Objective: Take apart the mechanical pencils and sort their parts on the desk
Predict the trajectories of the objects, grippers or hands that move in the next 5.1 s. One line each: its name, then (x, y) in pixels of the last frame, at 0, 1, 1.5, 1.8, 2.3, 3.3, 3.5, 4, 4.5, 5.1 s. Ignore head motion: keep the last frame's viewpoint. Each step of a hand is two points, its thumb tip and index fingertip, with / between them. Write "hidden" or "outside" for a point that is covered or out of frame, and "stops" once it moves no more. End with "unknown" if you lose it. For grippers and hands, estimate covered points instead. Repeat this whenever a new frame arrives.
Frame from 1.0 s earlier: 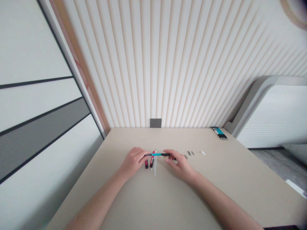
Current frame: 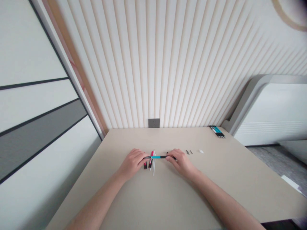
right hand: (167, 157)/(166, 161) (189, 142)/(188, 144) (194, 147)/(192, 147) (190, 148)/(189, 150) (194, 145)/(193, 147) (172, 152)/(170, 151) (170, 154)/(169, 154) (169, 154)/(169, 161) (169, 156)/(168, 160) (170, 155)/(170, 164)

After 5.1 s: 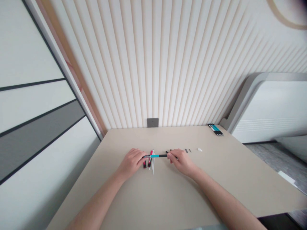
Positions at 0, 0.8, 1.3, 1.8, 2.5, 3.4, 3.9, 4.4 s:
teal and black mechanical pencil: (155, 156) (155, 156) (156, 155) (159, 154) (160, 150) (159, 156) stops
left hand: (147, 159)/(148, 157) (148, 160)/(148, 157) (147, 159)/(148, 157) (145, 157)/(147, 156) (145, 156)/(149, 148) (145, 161)/(148, 157) stops
right hand: (168, 154)/(169, 163) (168, 155)/(168, 160) (167, 157)/(164, 155) (170, 153)/(168, 153) (170, 152)/(168, 152) (170, 154)/(167, 154) (169, 154)/(166, 154) (168, 156)/(165, 156)

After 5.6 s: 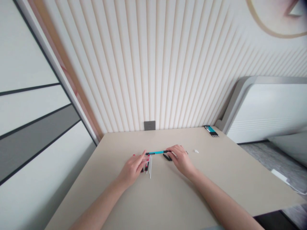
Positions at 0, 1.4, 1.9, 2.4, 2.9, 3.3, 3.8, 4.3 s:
teal and black mechanical pencil: (158, 153) (200, 123) (220, 131) (217, 130) (215, 129) stops
left hand: (145, 162)/(147, 150) (141, 161)/(145, 157) (141, 160)/(145, 157) (141, 159)/(144, 156) (140, 160)/(144, 157) (141, 160)/(145, 156) (142, 170)/(144, 156) (136, 175)/(138, 153)
right hand: (168, 153)/(166, 152) (205, 129)/(204, 127) (225, 137)/(226, 137) (224, 137)/(224, 136) (221, 136)/(219, 134) (226, 137)/(222, 133) (185, 141)/(179, 141) (167, 154)/(163, 154)

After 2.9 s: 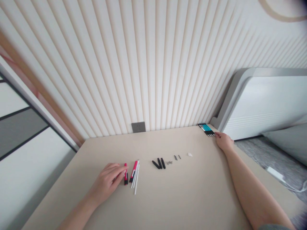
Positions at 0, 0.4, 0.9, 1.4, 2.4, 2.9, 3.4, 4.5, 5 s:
pink and black pencil barrel: hidden hidden (118, 177) (118, 177) (140, 186) (141, 172) (140, 174) (138, 167) (138, 166)
left hand: (124, 173)/(128, 169) (125, 173)/(130, 167) (125, 185)/(128, 167) (119, 192)/(123, 163) (134, 208)/(139, 170) (130, 178)/(133, 176) (133, 180)/(137, 177) (128, 174)/(130, 171) (127, 174)/(131, 171)
right hand: (216, 135)/(214, 133) (221, 137)/(217, 132) (176, 147)/(170, 147) (155, 164)/(150, 164) (140, 187)/(135, 186) (143, 180)/(141, 176) (144, 178)/(141, 175) (159, 157)/(156, 155) (184, 153)/(183, 154)

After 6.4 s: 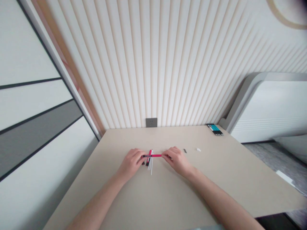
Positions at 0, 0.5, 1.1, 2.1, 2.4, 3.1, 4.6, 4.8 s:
pink and black pencil barrel: (153, 155) (149, 149) (150, 153) (152, 156) (149, 151) (151, 156) (149, 152) (148, 151)
thin white inner tube: (152, 166) (152, 166) (155, 174) (161, 156) (162, 151) (162, 156) (162, 150) (163, 149)
right hand: (163, 156)/(162, 157) (163, 156)/(158, 152) (156, 172)/(155, 173) (165, 158)/(157, 153) (167, 153)/(163, 147) (166, 156)/(165, 159) (169, 151)/(167, 152) (170, 149)/(169, 150)

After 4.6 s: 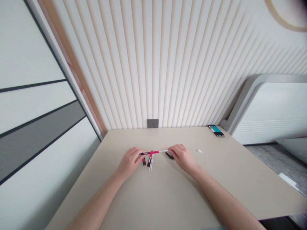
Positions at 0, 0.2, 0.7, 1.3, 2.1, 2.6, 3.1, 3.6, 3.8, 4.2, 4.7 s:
thin white inner tube: (164, 151) (164, 150) (164, 154) (163, 152) (164, 155) (164, 154) (167, 150) (167, 148) (169, 152) stops
right hand: (170, 151)/(168, 153) (171, 150)/(170, 151) (169, 154)/(167, 155) (169, 153)/(168, 155) (170, 155)/(169, 157) (170, 155)/(168, 155) (175, 149)/(170, 148) (175, 149)/(172, 149) (175, 151)/(173, 152) (176, 151)/(174, 153) (177, 149)/(175, 150)

